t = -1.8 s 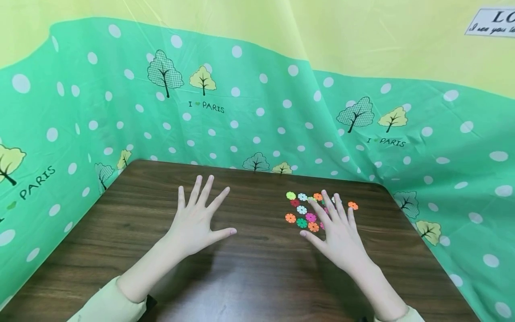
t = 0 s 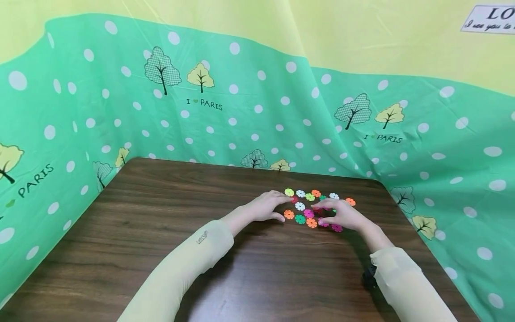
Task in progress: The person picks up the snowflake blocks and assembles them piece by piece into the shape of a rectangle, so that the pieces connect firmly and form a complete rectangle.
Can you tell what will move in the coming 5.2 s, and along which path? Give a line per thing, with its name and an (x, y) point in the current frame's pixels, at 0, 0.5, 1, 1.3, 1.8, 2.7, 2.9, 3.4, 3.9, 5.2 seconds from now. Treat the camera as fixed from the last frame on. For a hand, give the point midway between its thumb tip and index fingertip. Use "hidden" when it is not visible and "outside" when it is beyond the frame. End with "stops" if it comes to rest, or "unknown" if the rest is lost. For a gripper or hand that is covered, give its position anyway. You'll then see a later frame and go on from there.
orange snowflake block: (289, 215) (289, 215) (285, 217) (283, 218) (278, 218) (262, 211) (257, 208) (249, 204) (244, 200) (247, 207)
orange snowflake block: (311, 223) (311, 223) (311, 223) (311, 223) (311, 224) (314, 219) (314, 212) (302, 201) (286, 196) (259, 208)
left hand: (298, 211) (299, 216) (296, 218) (293, 221) (288, 221) (272, 213) (267, 210) (259, 205) (254, 201) (257, 207)
right hand: (324, 217) (320, 224) (320, 224) (319, 223) (321, 224) (325, 220) (323, 213) (311, 202) (295, 200) (268, 211)

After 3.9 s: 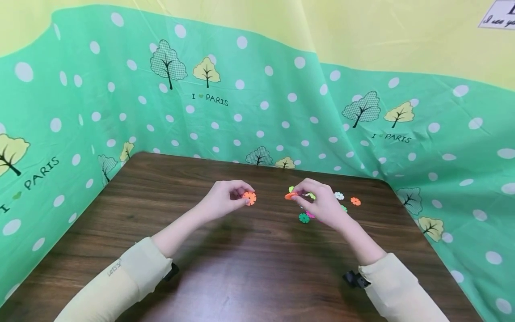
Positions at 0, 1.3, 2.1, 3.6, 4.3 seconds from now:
orange snowflake block: (249, 199) (253, 207) (251, 213) (247, 213) (239, 209)
orange snowflake block: (291, 195) (264, 207) (262, 213) (259, 214) (250, 210)
left hand: (259, 199) (263, 205) (263, 209) (261, 216) (253, 213)
right hand: (301, 199) (273, 210) (269, 218) (282, 216) (310, 210)

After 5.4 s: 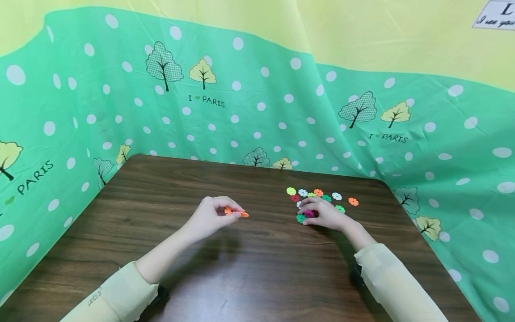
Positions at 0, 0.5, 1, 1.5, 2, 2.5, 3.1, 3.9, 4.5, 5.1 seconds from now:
orange snowflake block: (230, 211) (229, 212) (229, 210) (229, 206) (230, 203) (235, 201) (241, 203) (241, 209) stops
orange snowflake block: (243, 215) (241, 215) (241, 213) (242, 208) (244, 204) (249, 201) (255, 205) (254, 210) (254, 217) (252, 212)
green snowflake block: (302, 217) (303, 217) (304, 213) (302, 200) (293, 196) (277, 200) (270, 206) (266, 212) (265, 218) (263, 214)
left hand: (249, 216) (248, 217) (248, 215) (250, 210) (253, 207) (258, 204) (264, 208) (265, 214) stops
right hand: (309, 220) (310, 219) (311, 214) (310, 201) (301, 196) (286, 199) (279, 203) (273, 209) (272, 213) (285, 201)

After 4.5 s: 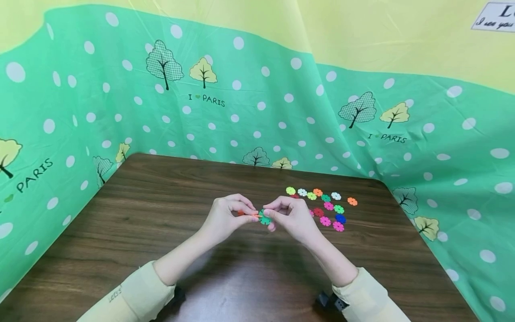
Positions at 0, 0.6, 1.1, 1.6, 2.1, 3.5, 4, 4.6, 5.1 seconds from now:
orange snowflake block: (241, 213) (240, 210) (235, 211) (235, 212) (235, 212) (229, 208) (229, 207) (229, 204) (230, 202)
orange snowflake block: (253, 216) (251, 211) (246, 211) (246, 213) (245, 213) (240, 206) (239, 205) (239, 203) (240, 201)
green snowflake block: (265, 217) (263, 213) (257, 213) (256, 213) (256, 213) (250, 205) (249, 202) stops
pink snowflake block: (309, 214) (309, 214) (309, 214) (309, 214) (309, 214) (309, 213) (312, 204) (311, 191) (305, 187)
left hand: (266, 219) (263, 216) (257, 216) (257, 215) (259, 215) (255, 207) (256, 204) stops
right hand: (271, 212) (285, 200) (309, 196) (318, 204) (320, 213) (318, 214) (320, 205) (319, 192) (310, 188)

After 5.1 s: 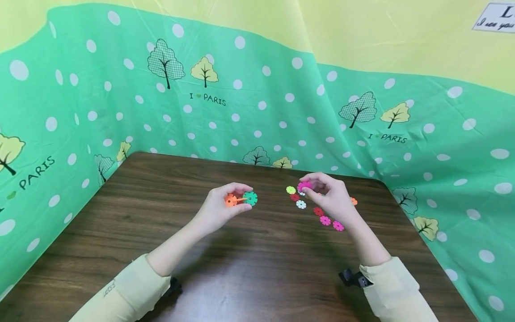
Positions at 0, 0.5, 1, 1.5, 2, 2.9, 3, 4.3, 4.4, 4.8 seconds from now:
orange snowflake block: (231, 200) (234, 201) (237, 203) (241, 206) (241, 209) (238, 208) (238, 208) (230, 209) stops
orange snowflake block: (241, 199) (245, 201) (249, 203) (251, 206) (251, 209) (248, 207) (248, 207) (239, 208) stops
green snowflake block: (250, 198) (254, 200) (259, 202) (261, 206) (261, 210) (258, 207) (259, 207) (249, 207) stops
pink snowflake block: (305, 186) (286, 192) (276, 201) (274, 205) (272, 209) (270, 205) (270, 205) (260, 204) stops
left hand: (259, 201) (264, 203) (267, 205) (270, 208) (272, 212) (268, 209) (268, 209) (258, 209) stops
right hand: (310, 187) (293, 194) (283, 204) (279, 208) (278, 212) (293, 203) (296, 203) (332, 219) stops

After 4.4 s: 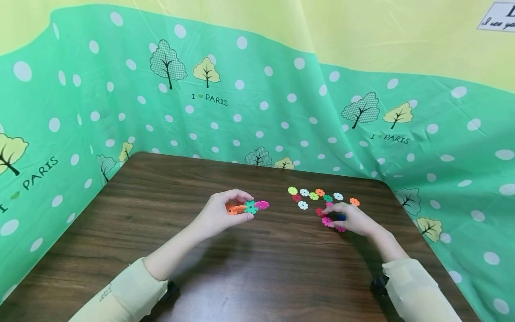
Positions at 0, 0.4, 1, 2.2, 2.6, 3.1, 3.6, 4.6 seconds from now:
green snowflake block: (250, 207) (251, 208) (251, 207) (251, 207) (252, 206) (255, 207) (256, 209) (257, 216)
pink snowflake block: (327, 221) (326, 221) (326, 219) (320, 202) (312, 195) (296, 198) (284, 202) (277, 209)
left hand: (260, 210) (261, 210) (260, 210) (262, 209) (264, 208) (267, 208) (269, 211) (269, 218)
right hand: (335, 221) (333, 221) (332, 220) (325, 206) (316, 199) (300, 200) (288, 202) (280, 209)

